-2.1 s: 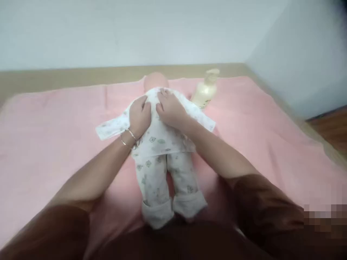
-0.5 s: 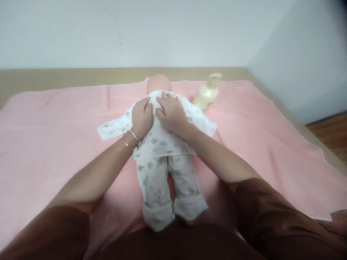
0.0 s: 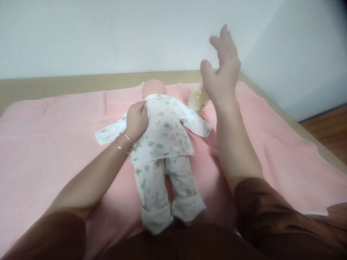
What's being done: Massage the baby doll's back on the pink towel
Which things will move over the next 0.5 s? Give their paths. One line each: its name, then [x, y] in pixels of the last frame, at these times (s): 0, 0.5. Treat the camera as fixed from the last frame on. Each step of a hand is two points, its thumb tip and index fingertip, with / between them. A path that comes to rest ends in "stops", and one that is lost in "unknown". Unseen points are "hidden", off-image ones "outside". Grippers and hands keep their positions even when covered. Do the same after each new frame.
left hand: [145, 107]/[152, 108] [158, 86]/[163, 83]
right hand: [208, 63]/[207, 41] [199, 62]/[202, 49]

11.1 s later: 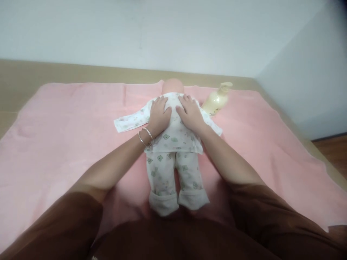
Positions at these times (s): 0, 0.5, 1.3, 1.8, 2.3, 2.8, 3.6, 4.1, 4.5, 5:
left hand: [168, 109]/[169, 99] [162, 107]/[167, 100] [167, 110]/[166, 99] [171, 110]/[173, 107] [172, 109]/[170, 102] [172, 110]/[170, 101] [170, 110]/[172, 109] [168, 107]/[168, 112] [169, 107]/[169, 110] [169, 108]/[170, 110]
right hand: [177, 106]/[178, 97] [169, 116]/[166, 104] [174, 107]/[177, 98] [178, 103]/[177, 108] [180, 114]/[180, 121] [178, 105]/[177, 105] [176, 104]/[177, 109] [176, 111]/[179, 117] [177, 105]/[176, 110] [176, 105]/[176, 107]

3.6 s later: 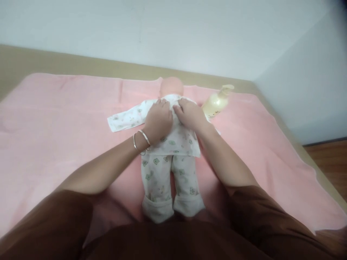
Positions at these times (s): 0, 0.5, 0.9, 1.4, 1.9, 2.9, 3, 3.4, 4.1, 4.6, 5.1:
left hand: [169, 111]/[171, 110] [167, 107]/[167, 113] [168, 107]/[168, 111] [168, 109]/[169, 110] [167, 110]/[167, 113] [166, 105]/[166, 106] [165, 104]/[165, 103] [166, 105]/[166, 103] [167, 110]/[167, 116] [166, 107]/[164, 109] [170, 112]/[170, 112]
right hand: [175, 105]/[176, 110] [175, 112]/[178, 119] [176, 106]/[175, 110] [176, 106]/[175, 107] [175, 109]/[178, 114] [171, 117]/[175, 108] [172, 117]/[173, 109] [174, 106]/[175, 99] [174, 111]/[173, 113] [177, 108]/[181, 117] [177, 104]/[175, 106]

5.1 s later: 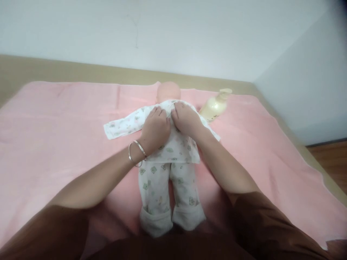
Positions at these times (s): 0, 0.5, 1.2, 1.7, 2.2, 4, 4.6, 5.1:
left hand: [167, 118]/[168, 117] [164, 113]/[167, 115] [161, 113]/[163, 105] [161, 113]/[163, 105] [162, 113]/[165, 106] [159, 94]/[159, 90] [204, 68]/[221, 83] [170, 65]/[195, 74]
right hand: [175, 109]/[173, 111] [174, 122]/[171, 119] [183, 104]/[178, 91] [175, 110]/[169, 95] [174, 111]/[164, 97] [204, 102]/[192, 87] [209, 75]/[202, 80] [206, 78]/[208, 97]

